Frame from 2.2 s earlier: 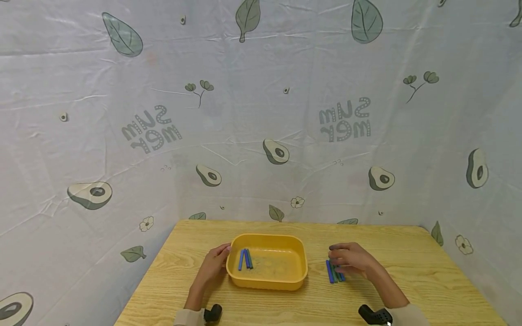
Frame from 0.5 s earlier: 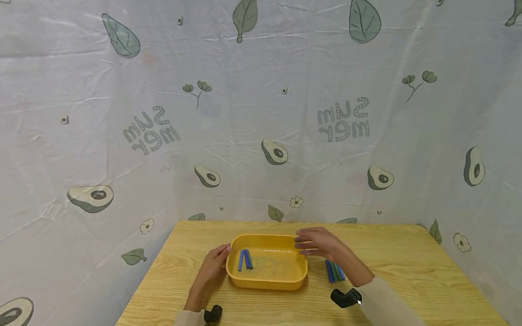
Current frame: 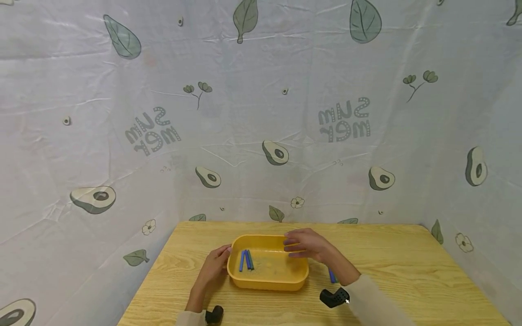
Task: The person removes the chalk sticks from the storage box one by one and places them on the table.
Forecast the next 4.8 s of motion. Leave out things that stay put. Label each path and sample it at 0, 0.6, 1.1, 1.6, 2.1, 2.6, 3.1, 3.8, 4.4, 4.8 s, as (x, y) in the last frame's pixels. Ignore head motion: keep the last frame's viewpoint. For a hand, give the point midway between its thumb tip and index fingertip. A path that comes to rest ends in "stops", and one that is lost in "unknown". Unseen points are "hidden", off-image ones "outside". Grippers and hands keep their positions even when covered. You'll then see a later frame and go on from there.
right hand: (290, 235) (280, 237) (277, 240) (270, 243) (264, 249) (262, 249) (261, 249) (256, 250) (253, 253) (253, 255)

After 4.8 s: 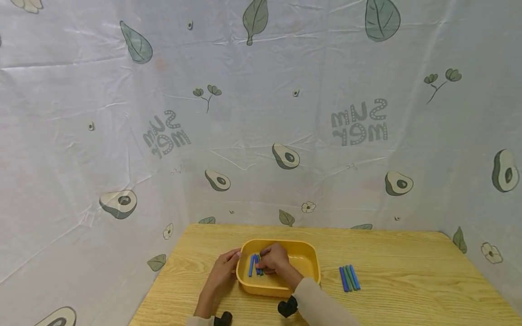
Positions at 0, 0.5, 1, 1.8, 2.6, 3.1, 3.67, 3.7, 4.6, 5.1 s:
teal chalk stick: (261, 266) (261, 266) (262, 266) (263, 264) (269, 257) (274, 255) (280, 252) (281, 252) (290, 251) (296, 248)
right hand: (263, 260) (265, 261) (264, 261) (264, 258) (272, 255) (278, 253) (283, 249) (284, 248) (292, 246) (299, 245)

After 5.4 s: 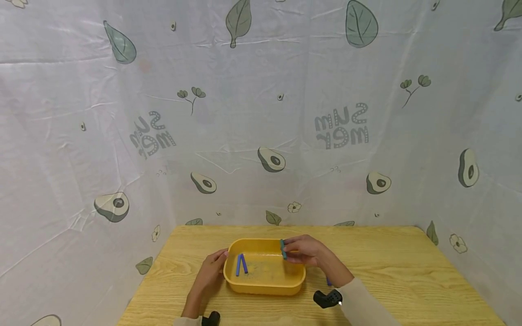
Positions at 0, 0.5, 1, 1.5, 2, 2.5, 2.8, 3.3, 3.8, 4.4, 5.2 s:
teal chalk stick: (284, 249) (289, 248) (296, 249) (305, 251) (312, 254) (324, 260) (331, 262) (339, 263) (342, 266) (343, 270) (343, 271)
right hand: (287, 247) (292, 245) (299, 246) (309, 247) (316, 250) (329, 256) (337, 257) (344, 259) (347, 262) stops

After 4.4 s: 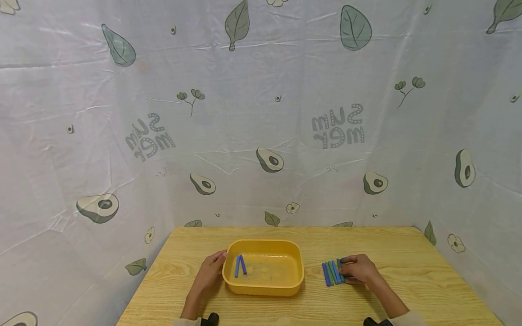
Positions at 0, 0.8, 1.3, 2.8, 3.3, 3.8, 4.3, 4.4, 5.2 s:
right hand: (346, 265) (345, 265) (345, 263) (329, 250) (321, 248) (315, 247) (305, 248) (303, 248) (293, 246)

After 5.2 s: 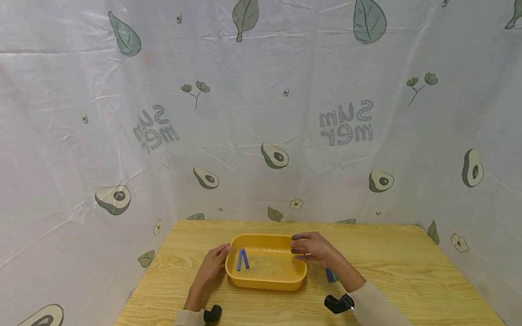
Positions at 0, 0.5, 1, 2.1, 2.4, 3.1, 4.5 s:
right hand: (297, 242) (290, 242) (284, 243) (273, 246) (269, 247) (261, 249) (249, 254)

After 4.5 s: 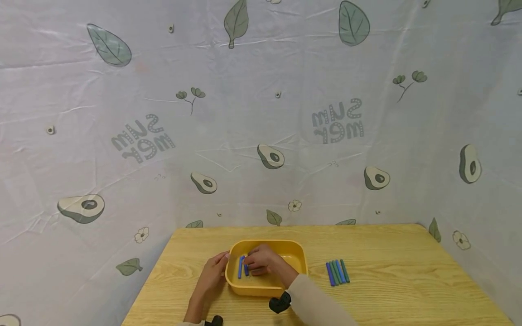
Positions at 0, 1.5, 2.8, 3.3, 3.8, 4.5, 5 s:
blue chalk stick: (246, 266) (247, 265) (255, 262) (257, 260) (262, 257) (270, 251) (275, 251)
right hand: (250, 258) (250, 266) (257, 258) (259, 256) (265, 254) (273, 249) (279, 249)

